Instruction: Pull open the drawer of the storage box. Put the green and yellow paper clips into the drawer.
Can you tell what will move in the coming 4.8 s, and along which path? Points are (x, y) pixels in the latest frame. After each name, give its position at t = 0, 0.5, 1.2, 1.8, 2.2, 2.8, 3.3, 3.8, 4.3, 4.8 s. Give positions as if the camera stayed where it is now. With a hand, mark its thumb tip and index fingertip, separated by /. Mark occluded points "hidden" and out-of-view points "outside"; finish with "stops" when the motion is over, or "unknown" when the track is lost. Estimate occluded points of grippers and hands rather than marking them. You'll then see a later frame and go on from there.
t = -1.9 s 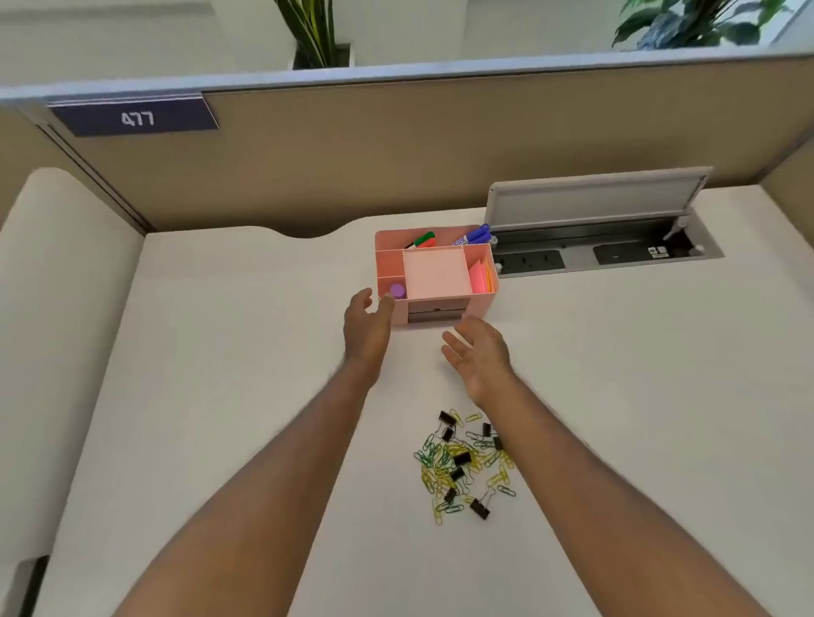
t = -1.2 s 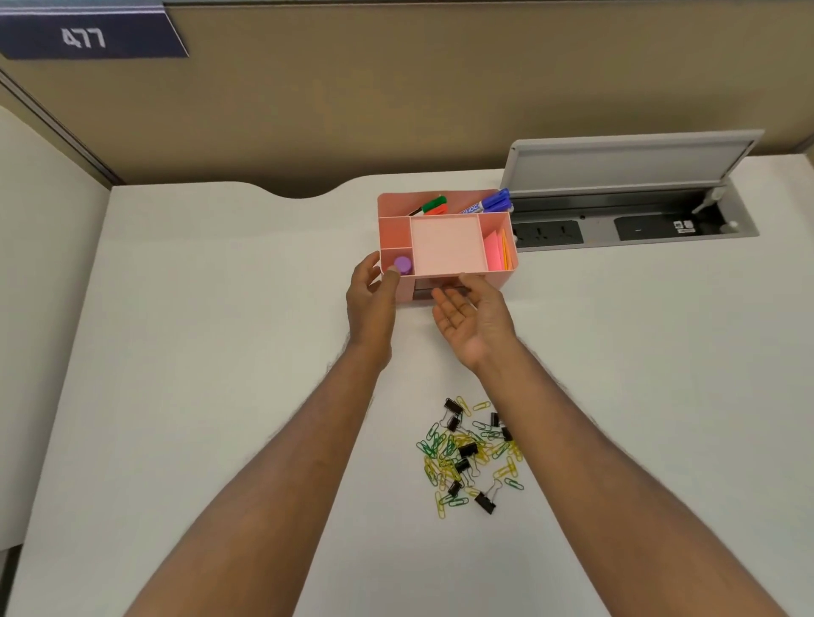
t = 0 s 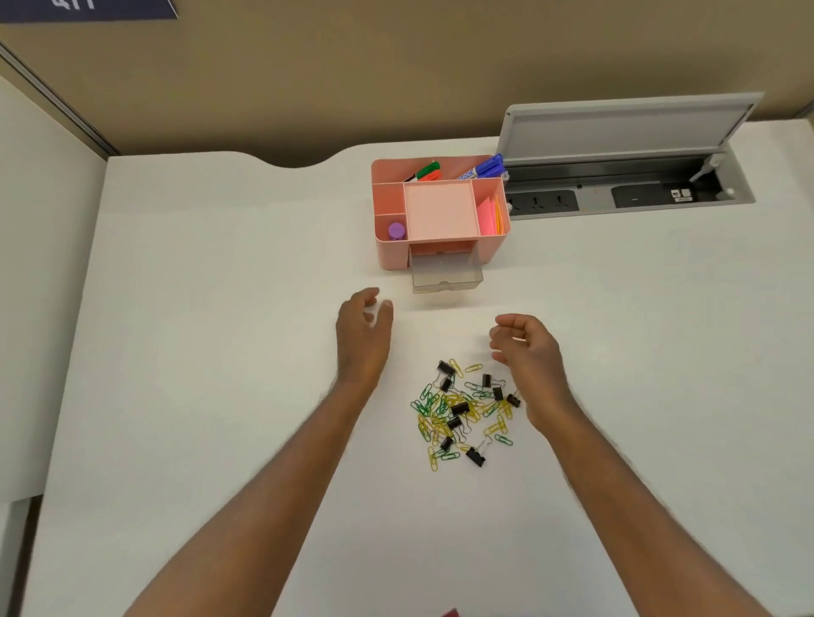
few green and yellow paper clips: hidden hidden (486, 416) (496, 346) (448, 260) (445, 272) stops
green paper clip: hidden hidden (430, 415) (430, 411) (420, 347) (444, 258) hidden hidden hidden hidden
few green and yellow paper clips: hidden hidden hidden hidden hidden hidden hidden hidden (459, 406) (479, 375)
left hand: (388, 312)/(382, 299) (430, 434)/(431, 395) (419, 415)/(428, 410) (417, 411)/(425, 409) (405, 350)/(411, 344) (430, 256)/(439, 251) (430, 400)/(428, 376) (418, 426)/(423, 413) (435, 426)/(434, 391) (422, 413)/(435, 405)
right hand: (496, 337)/(496, 328) (473, 440)/(467, 397) (496, 423)/(483, 415) (493, 343)/(493, 331) (464, 259)/(449, 260) (508, 297)/(494, 289) (477, 406)/(473, 389) (441, 416)/(456, 399) (459, 410)/(457, 407) (488, 376)/(484, 367)

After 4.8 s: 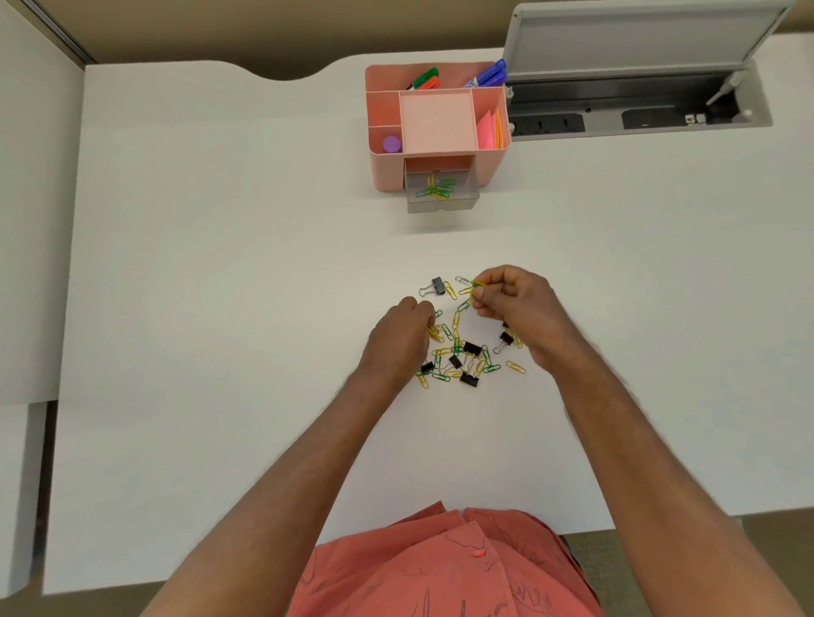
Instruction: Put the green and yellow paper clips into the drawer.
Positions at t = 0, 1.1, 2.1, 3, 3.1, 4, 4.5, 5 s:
black binder clip: (438, 286) (438, 286) (438, 284) (427, 260) stops
black binder clip: (437, 305) (437, 305) (437, 305) (437, 305) (437, 305) (439, 327) (431, 321) (421, 268)
black binder clip: (480, 301) (480, 301) (484, 301) (494, 273) stops
black binder clip: (472, 349) (472, 349) (472, 349) (472, 349) (472, 349) (505, 287) (513, 292) (513, 292)
few green and yellow paper clips: (471, 288) (442, 187) (442, 187) hidden hidden hidden hidden hidden
left hand: (415, 330)/(428, 323) (426, 169)/(440, 156) (439, 300)/(433, 274) (427, 308)/(423, 285) (429, 329)/(424, 303) (440, 328)/(434, 316) (432, 322)/(431, 317) (417, 271)/(418, 262)
right hand: (479, 290)/(476, 281) (503, 235)/(486, 228) (479, 311)/(486, 298) (495, 330)/(479, 315) (493, 356)/(466, 335) (496, 285)/(500, 270) (520, 330)/(509, 309) (505, 348)/(492, 333)

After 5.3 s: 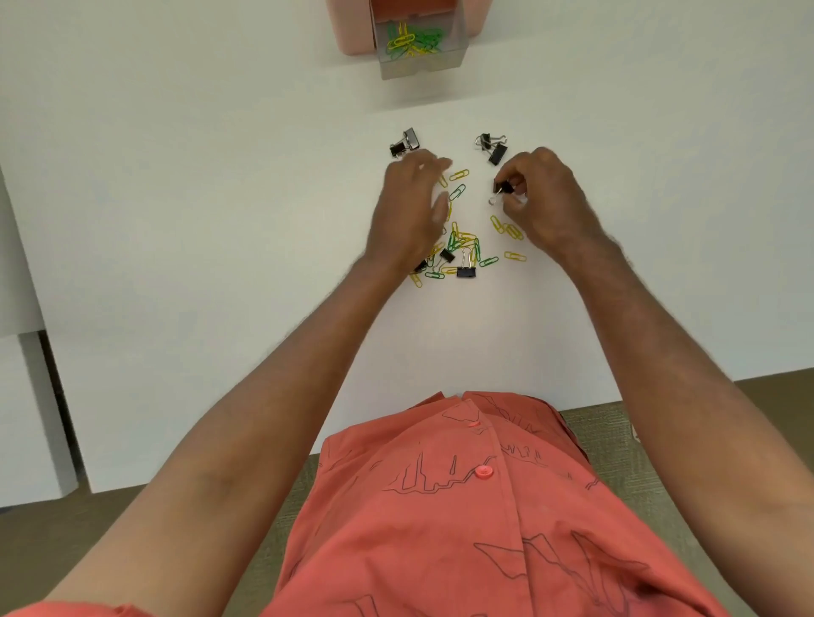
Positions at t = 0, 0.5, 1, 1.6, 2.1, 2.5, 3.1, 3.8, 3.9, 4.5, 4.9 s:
pair of black binder clips: (505, 188) (498, 147) stops
black binder clip: (466, 272) (466, 272) (466, 277) (494, 174) (491, 166) stops
black binder clip: (448, 256) (448, 256) (446, 257) (440, 260) (437, 256) (436, 256) (424, 187) (434, 175) stops
bunch of green and yellow paper clips: (460, 242) (460, 242) (460, 242) (460, 242) (461, 248) (454, 252) (445, 284) stops
left hand: (438, 197)/(440, 167) (436, 222)/(454, 200) (440, 265)/(444, 249) (441, 269)/(439, 258) (436, 264)/(434, 251) (434, 260)/(433, 252) (427, 195)/(434, 172) (415, 261)/(414, 223) (420, 277)/(423, 233) (389, 238)/(411, 203) (384, 251)/(403, 232)
right hand: (510, 198)/(501, 183) (501, 191)/(501, 175) (468, 286)/(469, 271) (501, 182)/(498, 168) (461, 196)/(433, 166) (475, 234)/(451, 214) (467, 243)/(483, 199) (490, 241)/(476, 219) (496, 251)/(498, 216) (439, 271)/(433, 245) (427, 269)/(424, 260)

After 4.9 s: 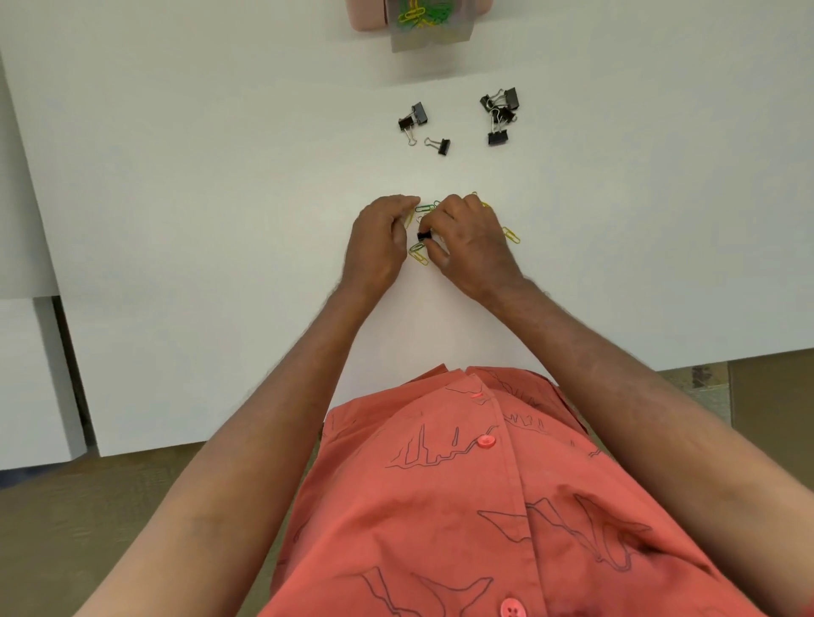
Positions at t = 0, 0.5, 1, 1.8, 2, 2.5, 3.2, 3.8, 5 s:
black binder clip: (425, 235) (437, 233) (483, 169) (495, 151) stops
bunch of green and yellow paper clips: (454, 208) (454, 208) (454, 208) (459, 221) (453, 223) stops
few green and yellow paper clips: hidden hidden hidden hidden (474, 225) (483, 214) outside (436, 4) hidden
few yellow paper clips: hidden hidden hidden hidden (433, 228) (435, 224) (402, 129) outside hidden
left hand: (391, 222)/(410, 203) (390, 218)/(408, 202) (428, 248)/(416, 200) (422, 234)/(426, 222) (422, 230)/(425, 225) (429, 231)/(431, 229) (391, 134)/(396, 131) outside (437, 239)/(437, 230)
right hand: (433, 241)/(430, 233) (434, 239)/(445, 225) (483, 174)/(491, 164) (472, 246)/(471, 205) (476, 235)/(470, 221) (481, 223)/(472, 215) outside (511, 69)/(493, 63) (459, 237)/(454, 225)

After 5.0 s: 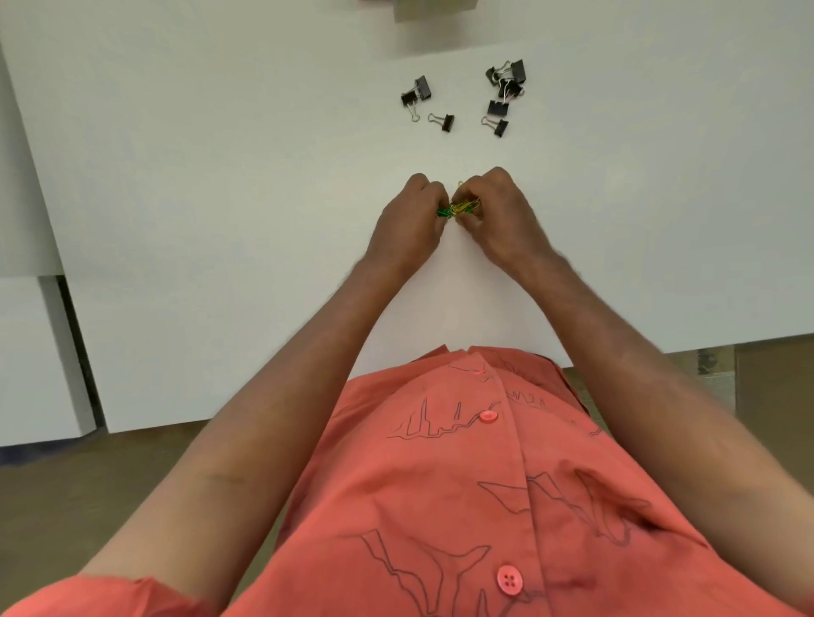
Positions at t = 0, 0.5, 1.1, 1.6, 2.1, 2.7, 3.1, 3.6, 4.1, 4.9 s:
bunch of green and yellow paper clips: (455, 209) (454, 211) (454, 211) (454, 211) (454, 211) (449, 213) (446, 208) (445, 212) (447, 218) (440, 215)
few green and yellow paper clips: (467, 205) (489, 188) outside outside hidden hidden hidden hidden hidden hidden
few green paper clips: (444, 211) (444, 201) (418, 162) (392, 24) outside hidden hidden hidden hidden hidden
few yellow paper clips: hidden hidden hidden hidden hidden (463, 205) (458, 203) (485, 157) outside outside
few green paper clips: hidden hidden hidden hidden hidden hidden hidden hidden (437, 218) (428, 182)
left hand: (439, 219)/(439, 210) (440, 212)/(437, 211) (421, 176)/(413, 176) (396, 33)/(392, 35) outside (433, 244)/(433, 195) (433, 219)/(428, 215) (431, 224)/(432, 201) (421, 221)/(427, 215) (413, 189)/(423, 189)
right hand: (462, 216)/(457, 204) (481, 199)/(477, 189) outside outside (523, 167)/(514, 153) (460, 226)/(455, 181) (463, 210)/(450, 203) (485, 163)/(482, 141) outside (447, 240)/(444, 197)

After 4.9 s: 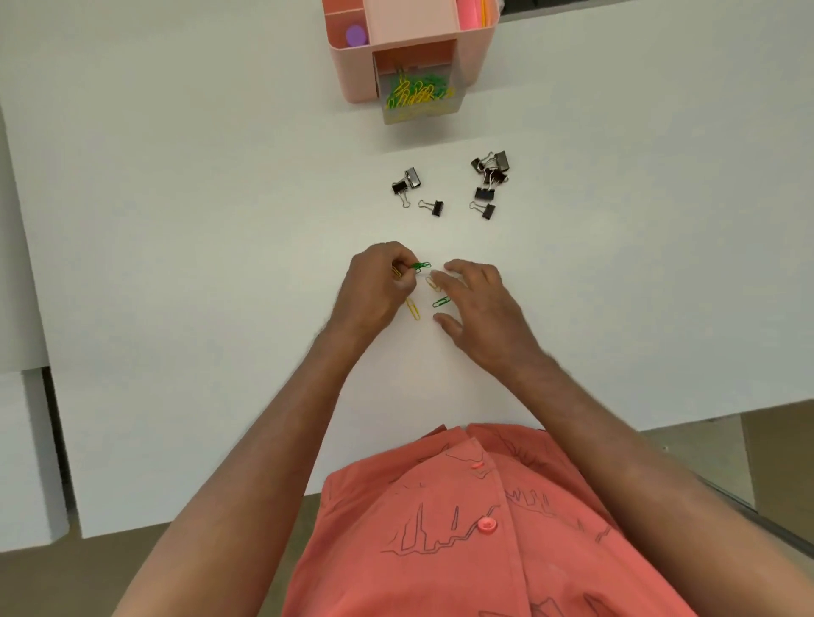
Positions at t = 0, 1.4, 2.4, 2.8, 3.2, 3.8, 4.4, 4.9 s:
bunch of green and yellow paper clips: (434, 293) (425, 287) (460, 284) (450, 287) (451, 286) (461, 274) (423, 65) (417, 87)
few green paper clips: (421, 266) (427, 81) hidden hidden hidden hidden hidden hidden
left hand: (407, 273)/(416, 273) (417, 227)/(425, 210) (421, 293)/(428, 286) (422, 293)/(430, 291) (420, 289)/(425, 291) (392, 69)/(401, 64) (352, 42)/(333, 26) (354, 49)/(338, 41)
right hand: (442, 319)/(438, 277) (432, 295)/(430, 284) (464, 298)/(457, 275) (464, 291)/(458, 284) (466, 296)/(456, 285) (466, 280)/(454, 274) (430, 71)/(428, 58) (465, 202)/(460, 200)

